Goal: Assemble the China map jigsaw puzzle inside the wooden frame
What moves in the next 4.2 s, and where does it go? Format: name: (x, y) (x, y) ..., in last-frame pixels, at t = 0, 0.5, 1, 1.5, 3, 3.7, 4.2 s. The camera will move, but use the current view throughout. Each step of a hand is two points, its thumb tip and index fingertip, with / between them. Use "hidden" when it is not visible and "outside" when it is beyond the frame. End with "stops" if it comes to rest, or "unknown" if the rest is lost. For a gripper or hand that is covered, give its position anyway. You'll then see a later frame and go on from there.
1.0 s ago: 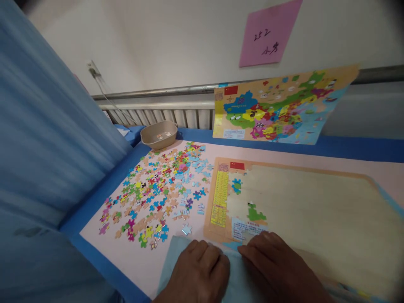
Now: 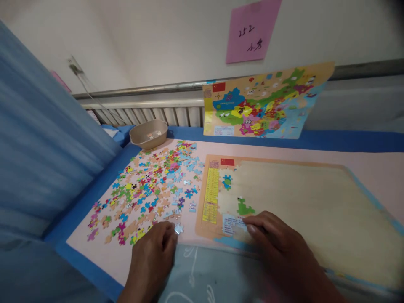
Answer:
light blue puzzle piece: (179, 229) (179, 229) (177, 227) (212, 239) (232, 233) (221, 234) (191, 227)
left hand: (169, 234)/(172, 229) (170, 232)/(176, 227) (171, 230)/(173, 231) (202, 239)/(209, 243) (214, 250)/(212, 260) (167, 216)/(170, 219) (171, 215)/(175, 220)
right hand: (250, 222)/(241, 224) (250, 221)/(241, 223) (253, 222)/(242, 224) (233, 241)/(225, 234) (240, 233)/(233, 230) (232, 237)/(223, 232) (194, 230)/(194, 230)

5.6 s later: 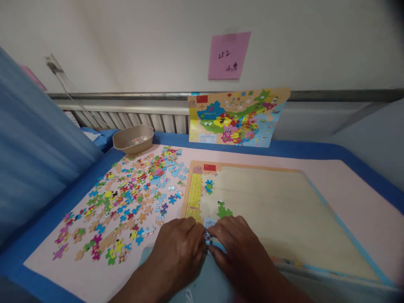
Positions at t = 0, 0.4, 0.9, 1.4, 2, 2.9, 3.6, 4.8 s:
pale blue puzzle piece with text: (207, 238) (221, 232) (218, 231) stops
left hand: (198, 236)/(201, 242) (201, 261)/(206, 259) (202, 263)/(205, 263) (203, 261)/(205, 263) (203, 262)/(206, 263) (203, 260)/(205, 264) (203, 259)/(207, 261) (200, 259)/(199, 265)
right hand: (214, 241)/(209, 240) (230, 237)/(225, 234) (224, 240)/(224, 241) (224, 240)/(222, 240) (224, 238)/(222, 242) (223, 237)/(218, 241) (239, 219)/(233, 221) (237, 219)/(232, 217)

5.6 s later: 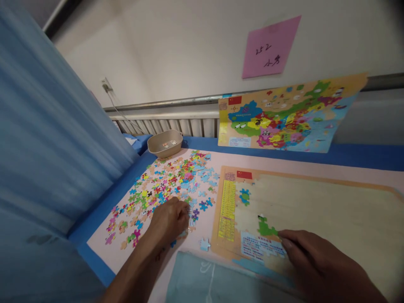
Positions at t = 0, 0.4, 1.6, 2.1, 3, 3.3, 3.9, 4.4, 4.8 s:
light blue puzzle piece: (205, 244) (205, 244) (205, 244) (205, 244) (205, 244) (205, 244) (205, 244) (214, 251) (258, 277)
pale blue puzzle piece with text: (191, 213) (192, 213) (268, 279) (290, 257) hidden hidden (211, 224) (210, 225) (209, 226)
left hand: (179, 212)/(183, 218) (181, 214)/(185, 217) (255, 274)/(264, 273) (252, 287)/(258, 291) (209, 280)/(218, 290) (174, 247)/(180, 248) (195, 244)/(196, 251) (204, 250)/(206, 256) (244, 277)/(254, 284)
right hand: (284, 241)/(277, 236) (286, 241)/(277, 239) (282, 285)/(275, 287) (301, 264)/(293, 260) unknown

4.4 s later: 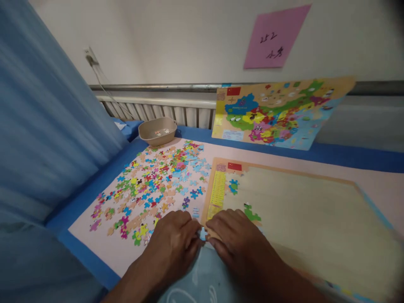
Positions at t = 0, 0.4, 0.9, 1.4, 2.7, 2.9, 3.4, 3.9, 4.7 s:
light blue puzzle piece: (203, 235) (242, 256) (255, 244) (252, 242) (252, 242) (253, 246) (252, 242) (252, 241) (250, 240)
left hand: (193, 234)/(195, 239) (229, 257)/(238, 262) (235, 270)/(241, 269) (237, 272)/(241, 271) (237, 275)/(242, 271) (248, 277)/(241, 267) unknown
right hand: (211, 231)/(209, 233) (251, 258)/(246, 261) (263, 253)/(260, 250) (260, 252)/(257, 250) (261, 251)/(258, 250) (259, 250)/(258, 249) (265, 251)/(261, 249) (262, 249)/(260, 250) (264, 256)/(253, 247)

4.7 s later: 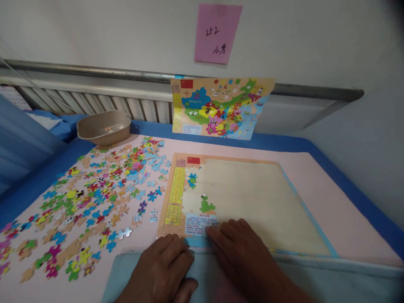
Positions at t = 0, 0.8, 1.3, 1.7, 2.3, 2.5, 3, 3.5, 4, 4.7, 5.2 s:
pale blue puzzle piece with text: (153, 215) (153, 215) (153, 215) (153, 215) (153, 215) (153, 215) (153, 215) (153, 215) hidden hidden (186, 240)
left hand: (190, 269)/(196, 261) (188, 270)/(196, 261) (190, 270)/(197, 262) (194, 271)/(199, 261) (215, 295)/(206, 249) (214, 296)/(207, 250) (213, 302)/(207, 250) (219, 293)/(204, 252) (153, 222)/(158, 227) (149, 217)/(151, 220) (179, 239)/(185, 235)
right hand: (217, 241)/(207, 236) (215, 242)/(207, 235) (213, 242)/(205, 233) (215, 245)/(204, 232) (220, 231)/(211, 224) (226, 222)/(218, 220) (222, 227)/(215, 226) (223, 225)/(215, 222) (224, 222)/(217, 220) (226, 220)/(218, 221) (214, 242)/(207, 240)

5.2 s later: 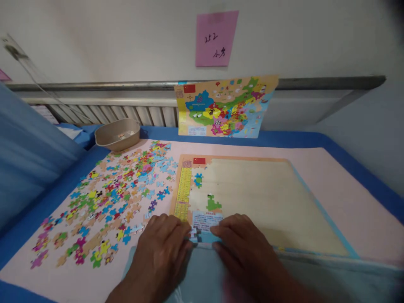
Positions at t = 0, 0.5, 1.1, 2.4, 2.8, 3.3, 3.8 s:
pale blue puzzle piece with text: (193, 235) (208, 243) (224, 230) stops
left hand: (187, 234)/(193, 231) (202, 239)/(207, 239) (219, 272)/(218, 250) (223, 286)/(218, 248) (222, 285)/(219, 249) (224, 286)/(219, 248) (220, 275)/(220, 251)
right hand: (220, 237)/(213, 235) (214, 245)/(211, 244) (233, 234)/(231, 236) (232, 236)/(225, 237) (231, 241)/(223, 239) (230, 241)/(223, 238) (228, 238)/(224, 239)

